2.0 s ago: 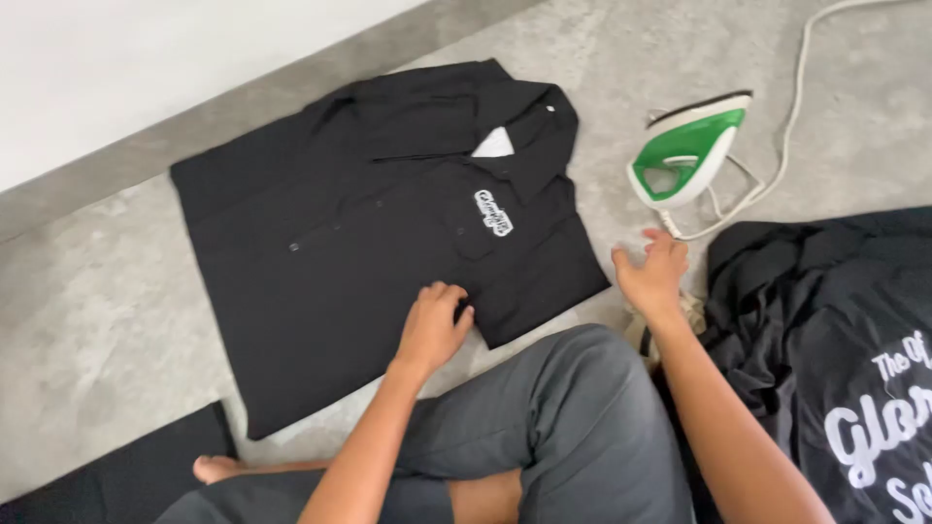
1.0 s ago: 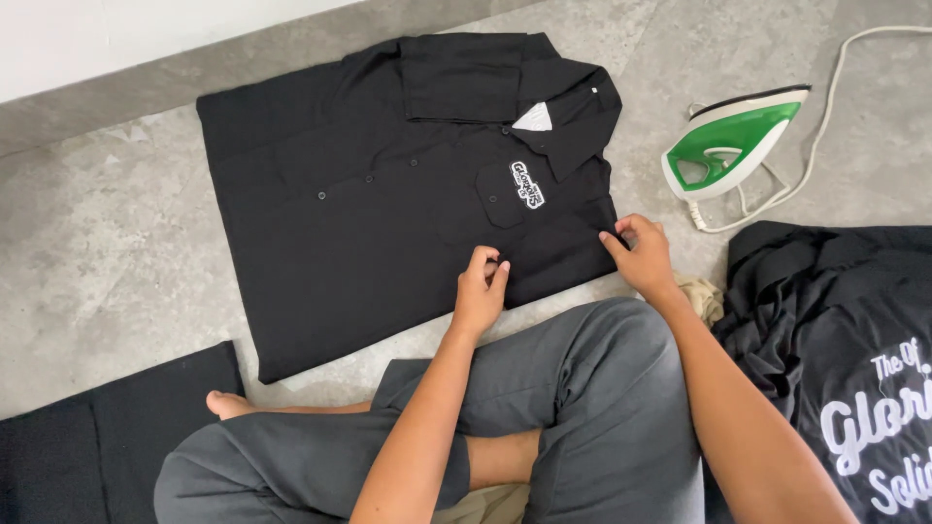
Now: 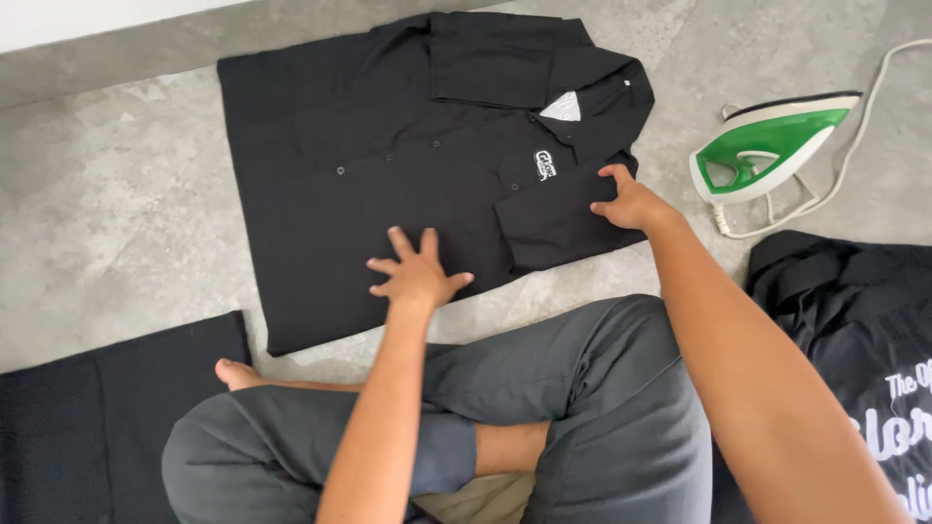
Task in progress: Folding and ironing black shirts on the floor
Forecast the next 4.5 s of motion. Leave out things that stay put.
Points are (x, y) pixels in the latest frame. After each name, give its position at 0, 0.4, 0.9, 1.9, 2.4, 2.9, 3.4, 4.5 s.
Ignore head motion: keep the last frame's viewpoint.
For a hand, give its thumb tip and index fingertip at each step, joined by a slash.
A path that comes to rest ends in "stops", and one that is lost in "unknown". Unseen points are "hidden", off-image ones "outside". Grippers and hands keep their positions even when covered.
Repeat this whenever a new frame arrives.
black short-sleeved shirt with chest patches: (427, 182) (424, 182) (425, 184) (426, 179) (423, 181) (414, 195) (418, 193) (464, 183)
left hand: (465, 281)/(430, 236) (408, 290)/(366, 251) (407, 293)/(365, 254) (410, 291)/(367, 248) (447, 306)/(448, 276) (376, 312)/(380, 302) (559, 321)/(575, 283) (500, 319)/(517, 311)
right hand: (592, 205)/(603, 177) (584, 217)/(594, 181) (583, 217)/(592, 184) (612, 207)/(619, 188) (612, 199)/(627, 198) (588, 271)/(611, 272) (573, 135)/(582, 122) (629, 195)/(652, 196)

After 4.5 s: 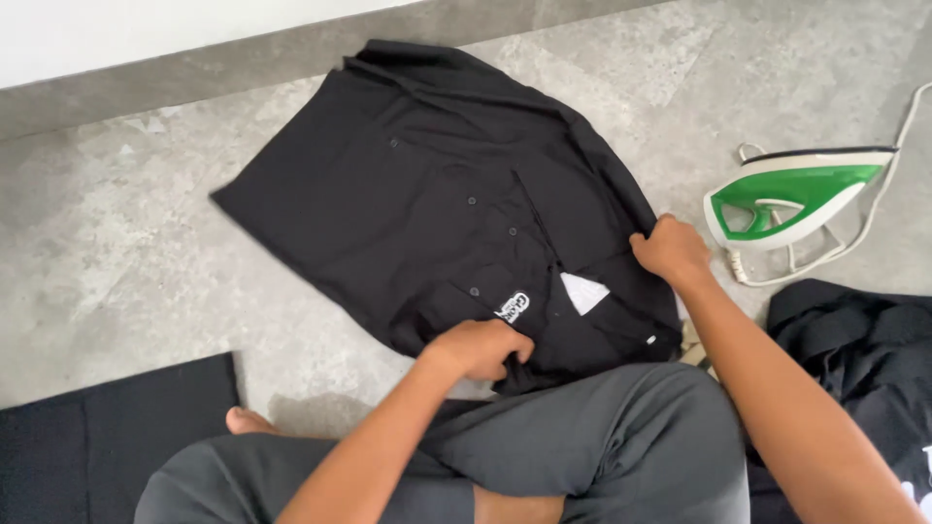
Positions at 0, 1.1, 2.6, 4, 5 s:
black short-sleeved shirt with chest patches: (466, 218) (476, 210) (467, 253) (448, 264) (421, 267)
left hand: (500, 371)/(518, 362) (473, 361)/(471, 293) (380, 272)/(364, 248) (344, 261)/(308, 236) (272, 248)/(263, 253)
right hand: (641, 237)/(665, 237) (619, 185)/(637, 178) (645, 251)/(665, 274) (558, 221)/(588, 182) (365, 203)/(370, 205)

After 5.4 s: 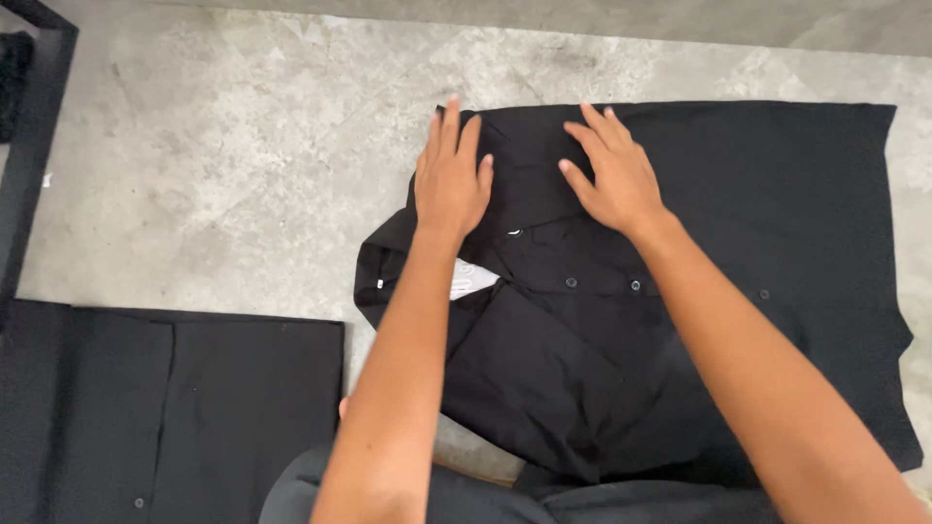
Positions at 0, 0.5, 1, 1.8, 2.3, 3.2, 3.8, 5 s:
black short-sleeved shirt with chest patches: (641, 284) (643, 279) (642, 261) (633, 224) (640, 233) (682, 285) (650, 244) (644, 249)
left hand: (484, 161)/(474, 120) (494, 195)/(462, 141) (515, 228)/(502, 180) (523, 237)/(497, 178) (493, 267)/(491, 248) (462, 399)/(441, 370) (504, 301)/(474, 249) (515, 301)/(484, 239)
right hand: (568, 165)/(570, 128) (586, 183)/(604, 145) (621, 233)/(640, 189) (654, 250)/(675, 208) (592, 320)/(600, 308) (638, 402)/(636, 386) (747, 287)/(768, 255) (637, 293)/(656, 250)

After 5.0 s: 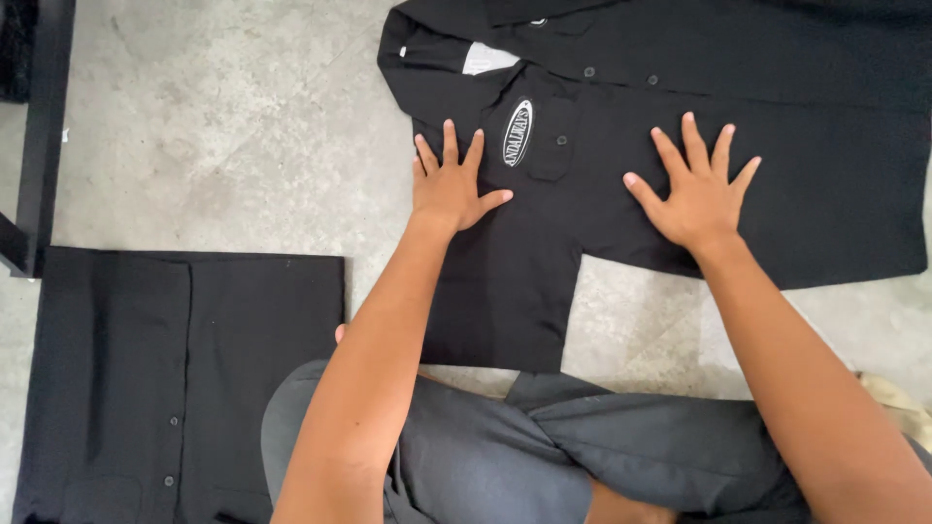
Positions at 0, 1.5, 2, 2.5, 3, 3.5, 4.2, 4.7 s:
black short-sleeved shirt with chest patches: (641, 131) (637, 128) (635, 130) (639, 128) (650, 128) (659, 130) (665, 112) (658, 118)
left hand: (507, 196)/(476, 136) (443, 184)/(426, 169) (453, 178)/(464, 140) (469, 166)/(468, 146) (476, 274)/(477, 184) (449, 292)/(460, 193) (470, 193)/(470, 170) (468, 204)/(472, 148)
right hand: (633, 181)/(657, 136) (560, 211)/(566, 187) (564, 200)/(570, 178) (558, 194)/(568, 186) (513, 276)/(504, 231) (521, 297)/(513, 243) (565, 218)/(564, 204) (571, 217)/(569, 199)

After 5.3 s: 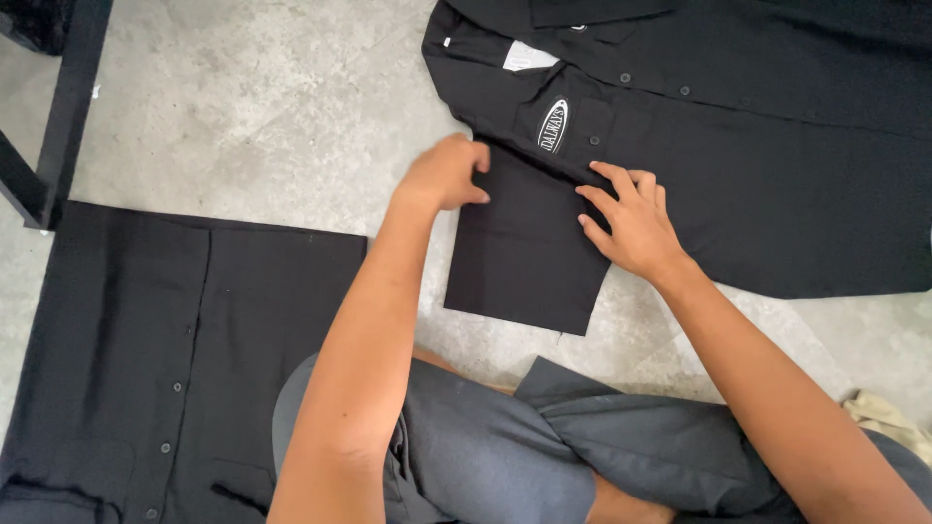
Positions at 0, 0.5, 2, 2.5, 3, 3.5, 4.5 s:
black short-sleeved shirt with chest patches: (674, 131) (670, 134) (674, 134) (681, 132) (688, 118) (725, 114) (725, 114)
green and white iron: outside outside outside outside outside outside (915, 245)
left hand: (482, 202)/(481, 174) (494, 203)/(493, 183) (473, 242)/(503, 160) (466, 248)/(493, 153) (476, 239)/(485, 154) (789, 331)/(798, 325) outside
right hand: (585, 220)/(583, 196) (600, 209)/(611, 183) (550, 247)/(542, 208) (554, 249)/(545, 210) (580, 258)/(571, 217) outside outside

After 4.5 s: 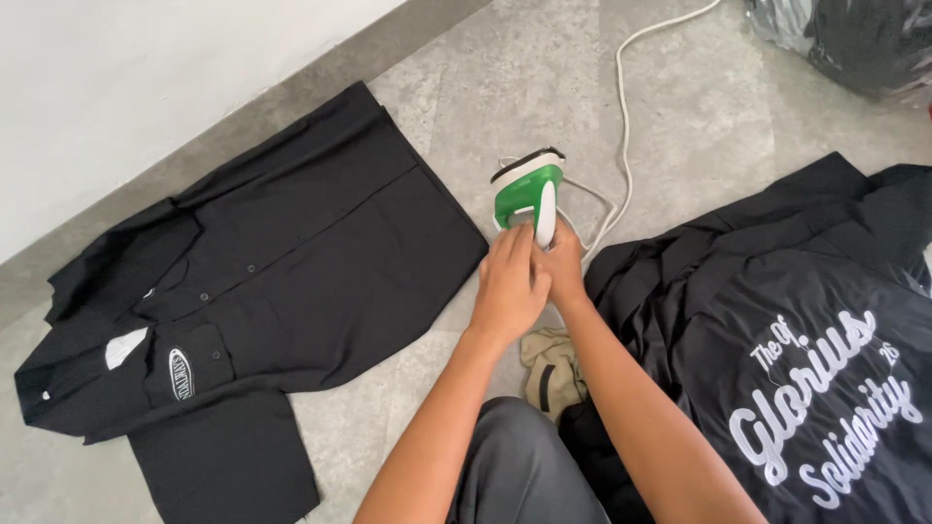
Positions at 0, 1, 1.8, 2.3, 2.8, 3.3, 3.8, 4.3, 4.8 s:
black short-sleeved shirt with chest patches: (262, 288) (262, 288) (262, 288) (262, 288) (262, 288) (258, 281) (283, 267) stops
green and white iron: (529, 196) (426, 292) (357, 342) (338, 340) (333, 335) (333, 339) (341, 343) (337, 336) (352, 343)
left hand: (539, 268)/(534, 225) (133, 504)/(110, 449) (104, 475)/(115, 436) (95, 484)/(106, 439) (90, 495)/(98, 442) (69, 486)/(90, 436) (112, 443)/(128, 417) (88, 454)/(103, 432) (99, 450)/(114, 422)
right hand: (516, 232)/(527, 239) (275, 382)/(260, 343) (141, 460)/(141, 431) (103, 466)/(109, 435) (99, 468)/(108, 439) (97, 473)/(105, 444) (93, 481)/(105, 451) (98, 461)/(108, 434) (99, 488)/(115, 456)

